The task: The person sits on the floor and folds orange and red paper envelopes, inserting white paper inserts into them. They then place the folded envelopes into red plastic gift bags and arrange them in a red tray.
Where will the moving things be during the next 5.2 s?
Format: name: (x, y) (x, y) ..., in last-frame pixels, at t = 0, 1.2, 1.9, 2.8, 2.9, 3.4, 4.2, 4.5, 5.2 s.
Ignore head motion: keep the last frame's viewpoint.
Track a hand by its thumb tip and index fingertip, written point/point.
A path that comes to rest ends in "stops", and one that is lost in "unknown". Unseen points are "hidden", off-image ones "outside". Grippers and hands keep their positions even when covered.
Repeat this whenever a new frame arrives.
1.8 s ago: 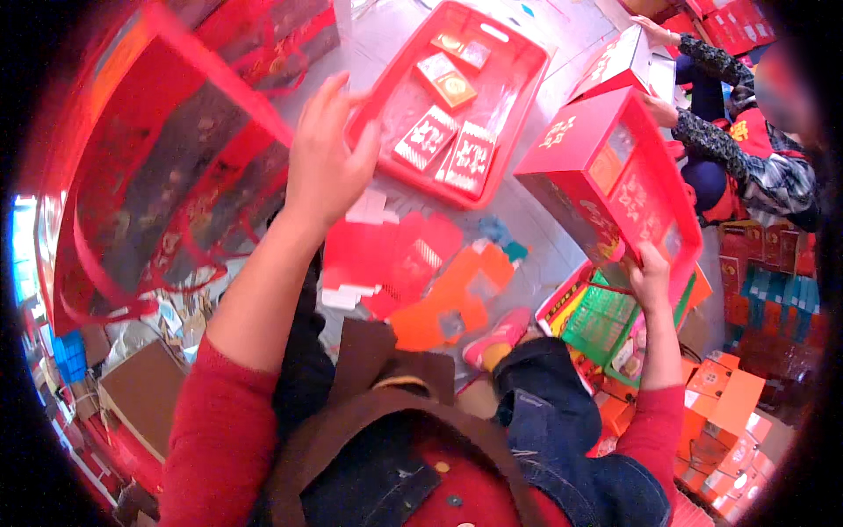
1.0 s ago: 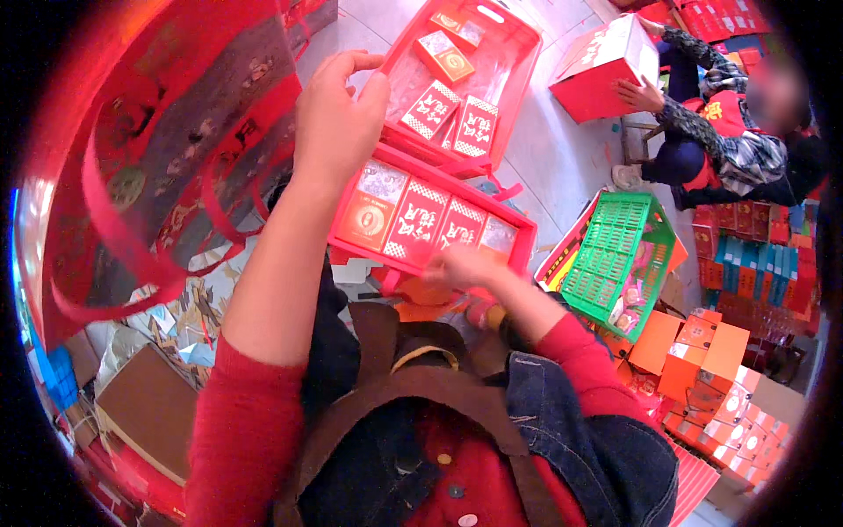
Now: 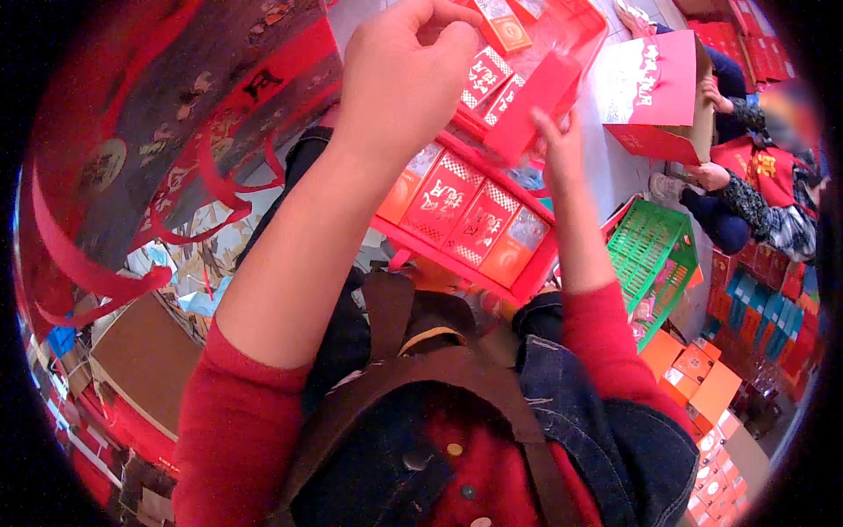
red box with checkered ends: (532, 105) (453, 188) hidden (453, 202) stops
red box with checkered ends: (507, 100) (507, 100) (514, 100) (495, 222) (495, 219) (496, 229) stops
orange and silver box: (503, 22) (503, 22) (503, 22) (503, 22) (503, 22) (512, 18) (482, 81) (413, 155) (396, 174)
left hand: (460, 29)/(473, 24) (455, 30)/(466, 26) (484, 82)/(503, 75) (494, 93)/(503, 89) (478, 85)/(488, 81) (415, 87)/(435, 77) (422, 39)/(442, 41) (399, 65)/(425, 59) (353, 42)/(379, 38)
right hand: (530, 115)/(552, 99) (438, 191)/(488, 199) (485, 105)/(529, 110) (465, 234)/(524, 217) (476, 230)/(519, 213) (501, 42)/(525, 38) (502, 101)/(489, 90) (403, 175)/(446, 166) (389, 162)/(453, 128)

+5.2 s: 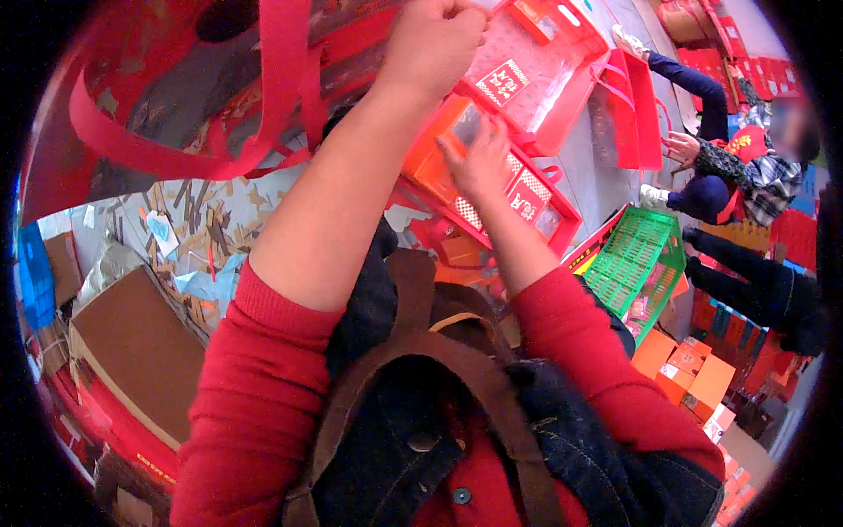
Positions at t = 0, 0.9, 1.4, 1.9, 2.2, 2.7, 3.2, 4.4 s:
orange and silver box: (532, 18) (532, 18) (532, 18) (533, 30) (527, 27) (608, 153) (569, 241) (592, 241)
left hand: (469, 15)/(480, 20) (465, 19)/(478, 25) (496, 56)/(506, 60) (495, 56)/(494, 62) (519, 54)/(510, 64) (556, 104)/(554, 107) (479, 256)/(481, 258) (480, 267)/(480, 268)
right hand: (435, 138)/(490, 115) (544, 203)/(551, 209) (566, 130)/(572, 132) (553, 35)/(549, 40) (544, 22)/(538, 27) (598, 181)/(593, 172) (548, 250)/(544, 250) (609, 231)/(609, 203)

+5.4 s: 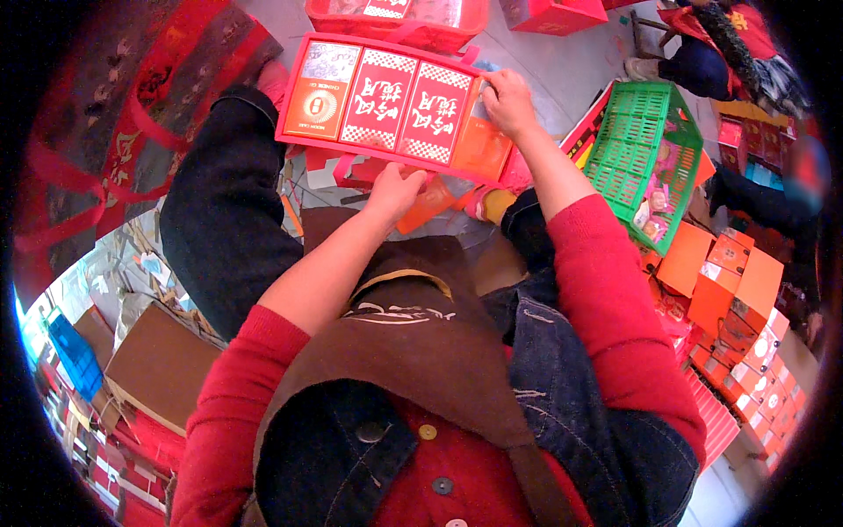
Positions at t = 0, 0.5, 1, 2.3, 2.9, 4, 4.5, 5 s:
red and grey gift bag: (398, 111) (404, 108) (417, 113) hidden hidden hidden hidden hidden
stack of flat red cartons: hidden hidden hidden (292, 133) (292, 133) (328, 116) (513, 274) (492, 435)
left hand: (420, 172)/(417, 168) (348, 113)/(342, 102) (321, 119)/(324, 110) unknown
right hand: (484, 88)/(485, 72) (504, 130)/(527, 121) (520, 157)/(514, 150) unknown

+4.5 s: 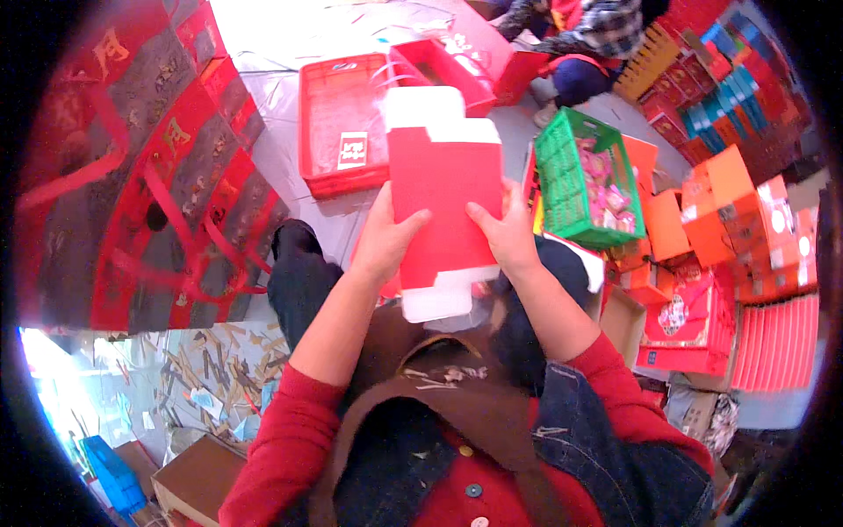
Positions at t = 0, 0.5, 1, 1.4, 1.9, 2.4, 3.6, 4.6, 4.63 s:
stack of flat red cartons: (445, 204) (505, 326) (476, 263) (464, 275) (461, 266) (423, 221) (451, 213) stops
single red carton: hidden hidden (475, 249) (474, 271) (464, 258) (464, 274) (484, 295) stops
left hand: (424, 205)/(412, 175) (465, 313)/(462, 269) (453, 254)/(414, 203) (485, 267)/(432, 213) (447, 246)/(414, 214) (470, 272)/(444, 224) (461, 251)/(462, 217) (475, 268)/(475, 225) (473, 269)/(473, 229)
right hand: (477, 199)/(490, 173) (504, 254)/(512, 238) (486, 216)/(487, 212) (469, 220)/(470, 211) (486, 242)/(501, 201) (478, 260)/(501, 208) (502, 226)/(478, 210) (491, 242)/(482, 230) (490, 244)/(483, 234)

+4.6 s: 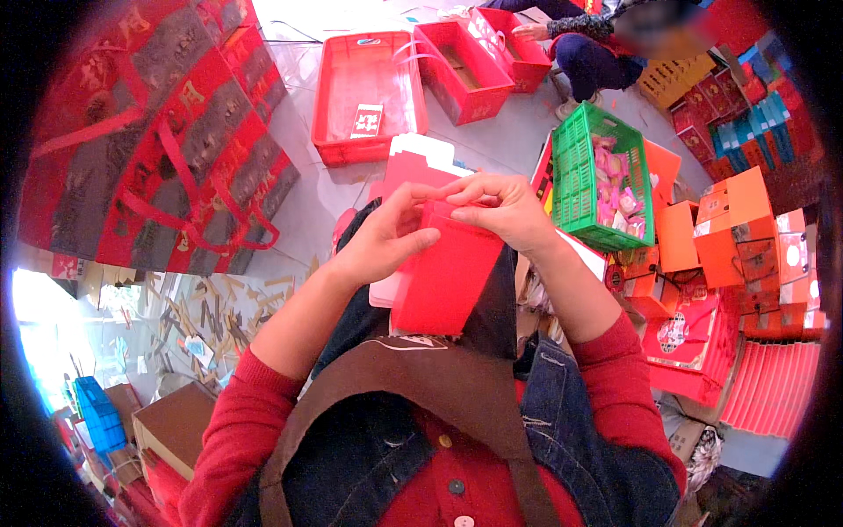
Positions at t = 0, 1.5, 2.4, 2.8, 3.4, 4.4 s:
single red carton: (447, 270) (442, 278) (438, 284) (440, 280) (439, 285) (403, 266)
left hand: (437, 235)/(443, 196) (432, 246)/(435, 201) (431, 251)/(435, 222) (426, 247)/(430, 222) (431, 247)/(430, 234) (386, 197)/(387, 191)
right hand: (458, 213)/(452, 202) (462, 227)/(455, 214) (462, 238)/(460, 232) (474, 250)/(479, 232) (457, 244)/(458, 239) (498, 296)/(499, 301)

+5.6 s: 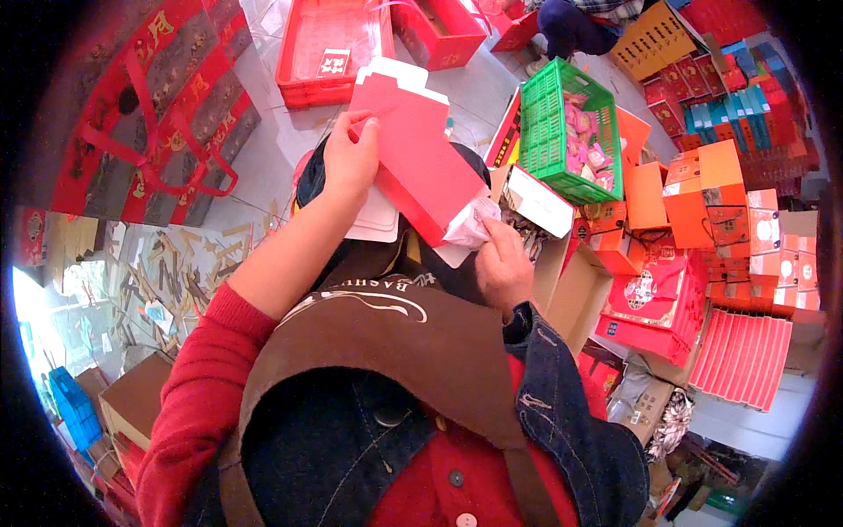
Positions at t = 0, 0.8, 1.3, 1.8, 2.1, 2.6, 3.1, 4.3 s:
stack of flat red cartons: (402, 105) (402, 105) (402, 105) (392, 143) (381, 115) (334, 165) stops
single red carton: (424, 178) (419, 175) (434, 164) (447, 215) (468, 219) (453, 194) (425, 194) (423, 207)
left hand: (372, 120)/(368, 117) (364, 125)/(361, 119) (362, 137)/(376, 139) (364, 132)/(348, 114) (366, 118)/(360, 107) (416, 149)/(430, 116) (418, 202)/(398, 130) (406, 152)/(413, 153)
right hand: (490, 249)/(491, 248) (480, 233)/(480, 225) (480, 185)/(474, 162) (477, 231)/(454, 220) (519, 233)/(502, 218) (463, 192)/(451, 178) (456, 193)/(483, 146) (462, 168)/(457, 153)

